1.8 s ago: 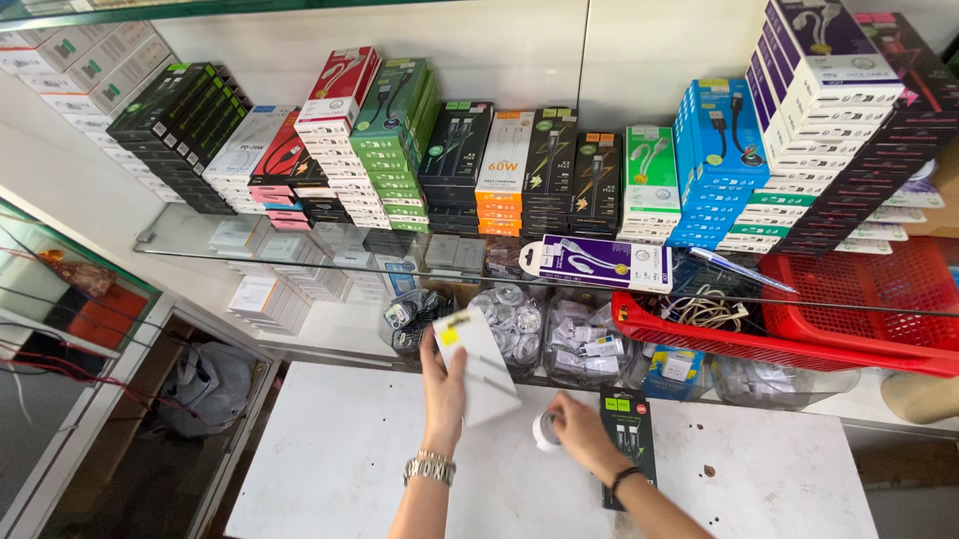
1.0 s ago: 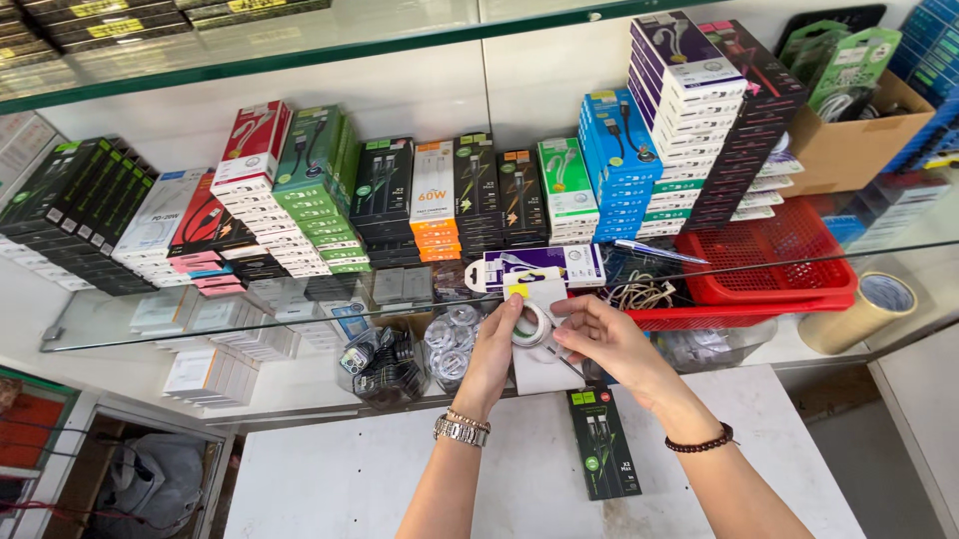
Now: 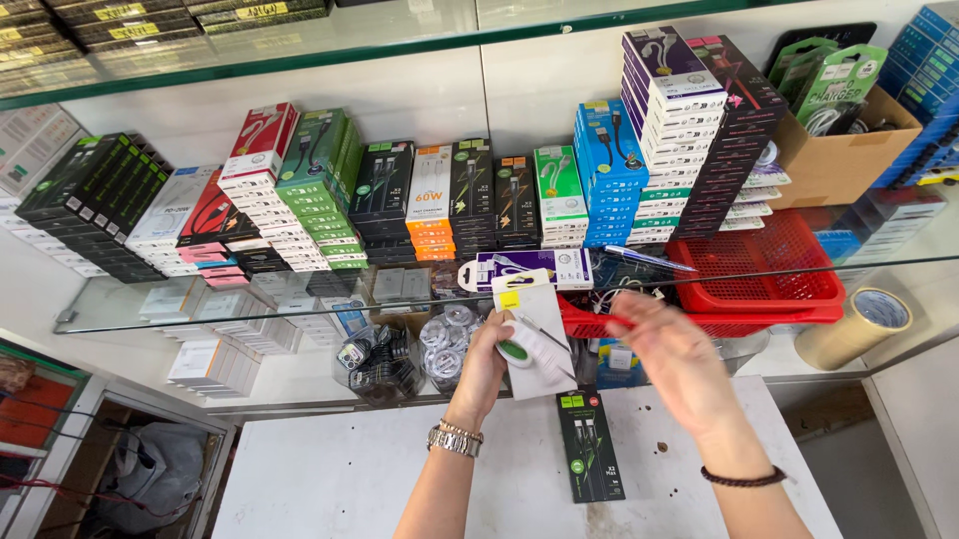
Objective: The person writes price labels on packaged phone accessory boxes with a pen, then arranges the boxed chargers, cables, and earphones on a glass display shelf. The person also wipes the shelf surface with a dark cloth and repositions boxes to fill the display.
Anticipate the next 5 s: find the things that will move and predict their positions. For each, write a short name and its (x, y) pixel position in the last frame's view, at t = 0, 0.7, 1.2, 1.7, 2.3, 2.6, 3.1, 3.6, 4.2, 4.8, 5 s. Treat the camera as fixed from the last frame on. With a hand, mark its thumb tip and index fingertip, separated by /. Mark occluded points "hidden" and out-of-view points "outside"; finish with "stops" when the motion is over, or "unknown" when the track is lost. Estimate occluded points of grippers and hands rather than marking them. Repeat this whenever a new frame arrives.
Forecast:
white cable box with yellow logo: (533, 332) (555, 339) (552, 334) (526, 325) (514, 258) (532, 261) stops
roll of white price labels: (526, 349) (555, 365) (548, 363) (516, 347) (483, 357) (504, 369) (526, 375) (538, 375) (528, 369) (718, 297) (781, 251)
left hand: (508, 327)/(524, 317) (543, 350)/(553, 350) (541, 347)/(545, 353) (497, 326)/(515, 317) (460, 336)/(472, 333) (487, 336)/(498, 348) (515, 346)/(526, 349) (528, 343)/(537, 355) (519, 339)/(532, 346) (665, 300)/(660, 300) (641, 324)/(630, 321)
right hand: (639, 332)/(638, 325) (560, 307)/(557, 304) (548, 298)/(572, 264) (546, 314)/(547, 282) (531, 264)/(524, 246) (582, 295)/(580, 294) (574, 358)/(559, 357) (576, 386)/(567, 358) (585, 354)/(582, 350) (734, 289)/(751, 251) (797, 245)/(833, 205)

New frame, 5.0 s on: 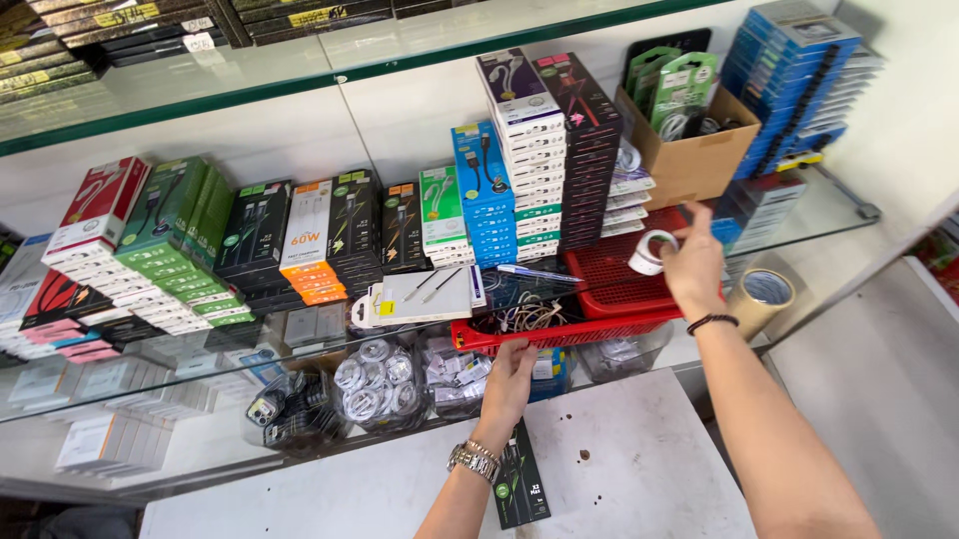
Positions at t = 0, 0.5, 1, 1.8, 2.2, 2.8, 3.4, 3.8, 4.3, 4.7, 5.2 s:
black and green cable box: (515, 475) (515, 475) (478, 443) (418, 423) (400, 438) (446, 393) (467, 388) (461, 401) (461, 403) (460, 402) (454, 398)
blue and white pen: (538, 274) (538, 274) (538, 274) (538, 274) (538, 274) (522, 278) (524, 326) stops
left hand: (531, 345)/(526, 341) (491, 419)/(474, 422) (468, 412)/(469, 393) (399, 388)/(397, 364) (373, 377)/(397, 375) (415, 374)/(418, 356) (452, 367)/(450, 344) (447, 379)/(447, 352) (448, 380)/(450, 355) (447, 377)/(449, 351) (441, 375)/(443, 349)
right hand: (665, 245)/(688, 204) (551, 405)/(581, 381) (504, 389)/(501, 382) (409, 370)/(423, 330) (436, 341)/(415, 334) (549, 284)/(542, 273) (470, 334)/(462, 329) (459, 349)/(469, 347) (455, 353)/(466, 353) (457, 351)/(468, 348) (458, 335)/(463, 333)

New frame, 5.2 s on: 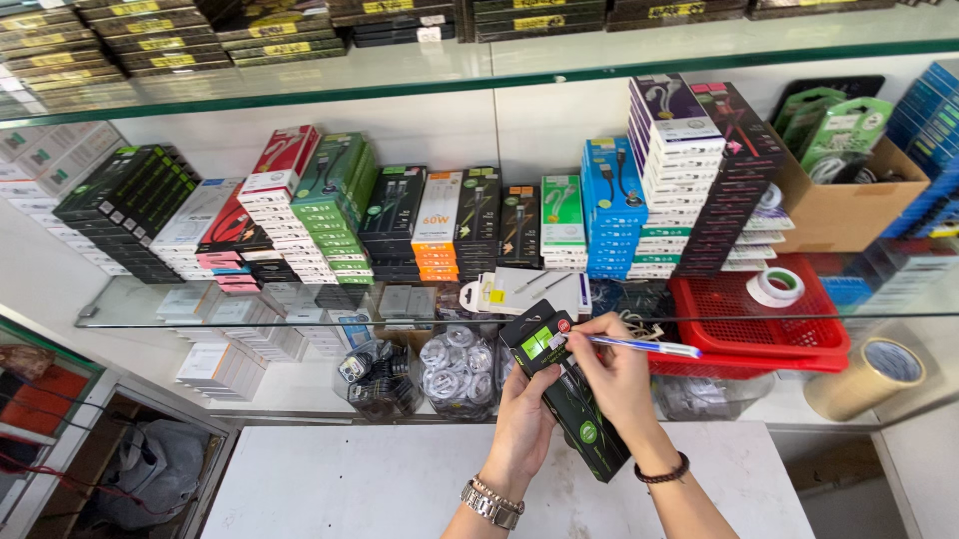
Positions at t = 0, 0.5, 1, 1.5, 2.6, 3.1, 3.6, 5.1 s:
white cable box with yellow logo: (532, 289) (532, 289) (532, 289) (532, 289) (547, 359) (568, 370) (567, 368) (452, 343)
black and green cable box: (566, 391) (462, 324) (412, 303) (365, 195) (382, 214) stops
blue and white pen: (637, 344) (543, 365) (476, 345) (389, 230) (611, 333) (638, 345) (639, 339) (502, 359)
left hand: (552, 366)/(554, 343) (438, 306)/(436, 280) (372, 294)/(385, 271) (372, 300)/(388, 285) (536, 344)/(545, 333) (558, 356)/(569, 344) (556, 353)/(567, 342) (421, 304)/(433, 296)
right hand: (577, 332)/(580, 331) (498, 361)/(495, 335) (447, 334)/(449, 310) (385, 216)/(396, 196) (566, 332)/(564, 325) (577, 345)/(581, 339) (578, 339)/(582, 334) (476, 345)/(478, 325)

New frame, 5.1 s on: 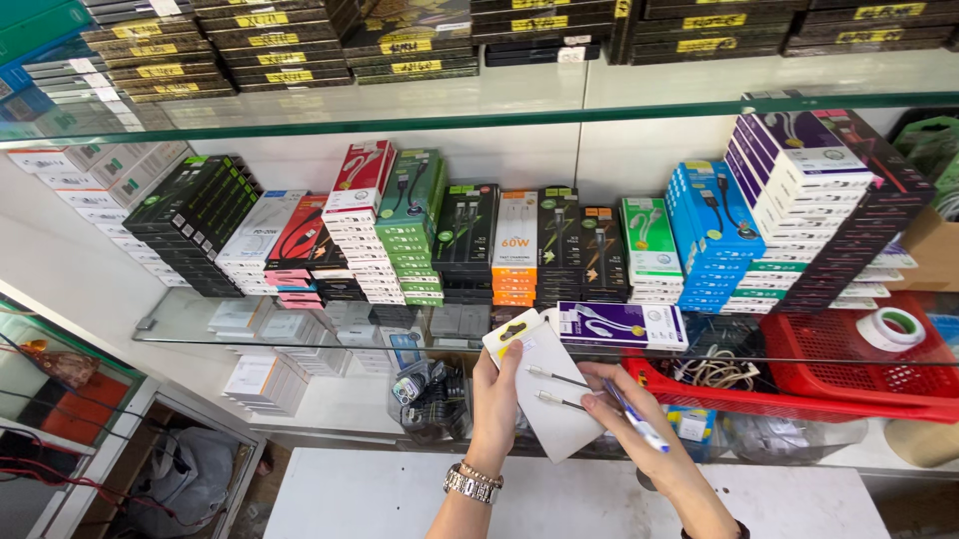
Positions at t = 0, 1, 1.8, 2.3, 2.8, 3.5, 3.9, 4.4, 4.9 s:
white cable box with yellow logo: (545, 385) (467, 210) stops
blue and white pen: (635, 419) (641, 380) (740, 377) (765, 409) (763, 402) (855, 441) (916, 485) (895, 456) (866, 456)
purple and white cable box: (617, 325) (610, 342) (679, 436) (684, 441) (680, 437) (706, 433) (743, 437) (747, 445) (725, 443)
left hand: (515, 342)/(521, 331) (591, 365)/(603, 369) (657, 410)/(652, 386) (664, 412)/(663, 393) (658, 407)/(660, 390) (675, 393)/(669, 365) (722, 399)/(712, 365) (748, 417)/(730, 374) (728, 417)/(711, 372)
right hand: (584, 394)/(580, 369) (629, 381)/(625, 346) (696, 384)/(673, 378) (691, 400)/(696, 396) (688, 394)/(694, 392) (802, 379)/(772, 365) (867, 415)/(840, 380) (786, 413)/(797, 405) (761, 409)/(775, 405)

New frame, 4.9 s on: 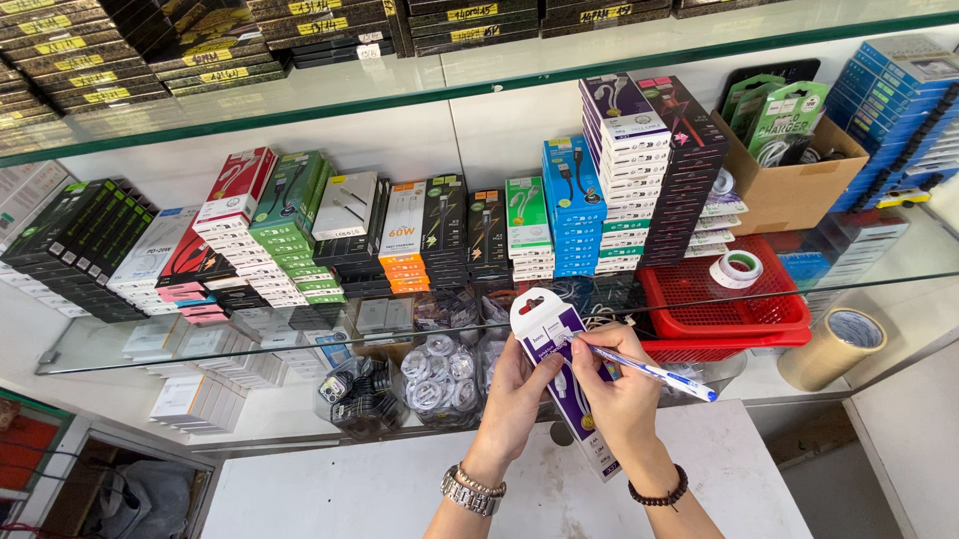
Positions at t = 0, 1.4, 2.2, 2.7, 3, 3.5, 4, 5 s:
blue and white pen: (650, 371) (739, 407) (673, 191) (608, 294) (548, 392) (745, 304) (781, 256) hidden
purple and white cable box: (569, 383) (605, 335) (625, 91) stops
left hand: (556, 358)/(548, 321) (597, 306)/(589, 277) (542, 300)/(551, 279) (562, 315)/(556, 291) (533, 348)/(537, 333) (558, 367)/(569, 361) (643, 362)/(655, 362) (472, 405)/(488, 400)
right hand: (574, 346)/(584, 340) (674, 387)/(658, 353) (648, 163)/(666, 134) (582, 314)/(589, 355) (538, 405)/(559, 435) (748, 282)/(737, 290) (732, 301)/(749, 266) (491, 391)/(482, 386)

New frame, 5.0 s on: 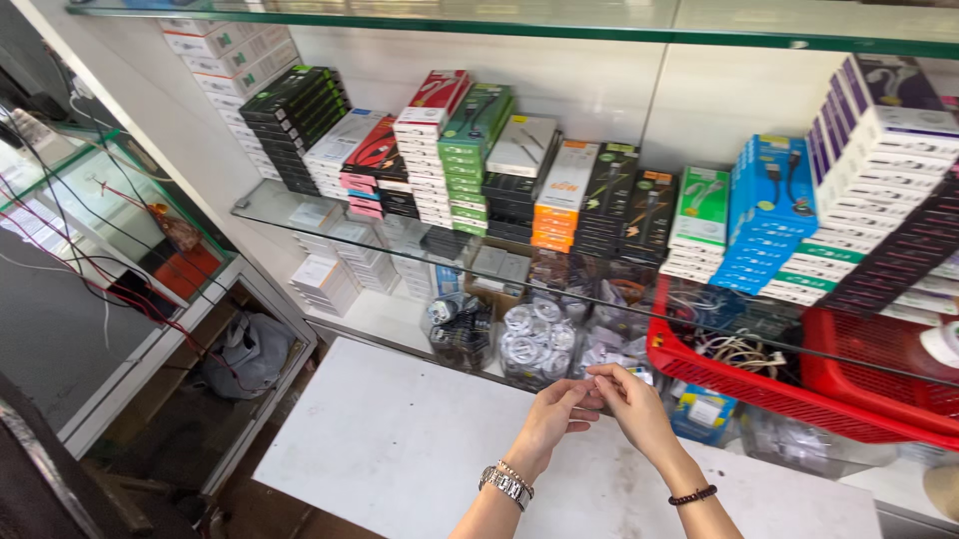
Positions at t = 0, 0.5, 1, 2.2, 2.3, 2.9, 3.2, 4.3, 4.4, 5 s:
stack of black and green cable boxes: (294, 109) (294, 109) (294, 109) (292, 125) (291, 127) (312, 245) (419, 370) hidden hidden hidden
short stack of black and green cable boxes: (300, 174) (300, 174) (300, 174) (300, 174) (300, 174) (300, 174) (300, 174) (300, 148) stops
left hand: (578, 386)/(593, 389) (427, 355)/(444, 349) (358, 280)/(352, 267) (231, 128)/(262, 149) (241, 121)/(270, 148) (277, 283)/(283, 258) (397, 351)/(412, 352) (260, 142)/(298, 159) (266, 142)/(299, 169) (277, 153)/(277, 175)
right hand: (601, 381)/(591, 373) (455, 346)/(451, 341) (398, 290)/(398, 288) (294, 157)/(312, 166) (292, 154)/(311, 162) (300, 249)/(335, 214) (408, 367)/(446, 351) (345, 233)/(352, 221) (339, 225)/(344, 218) (333, 215)/(334, 212)

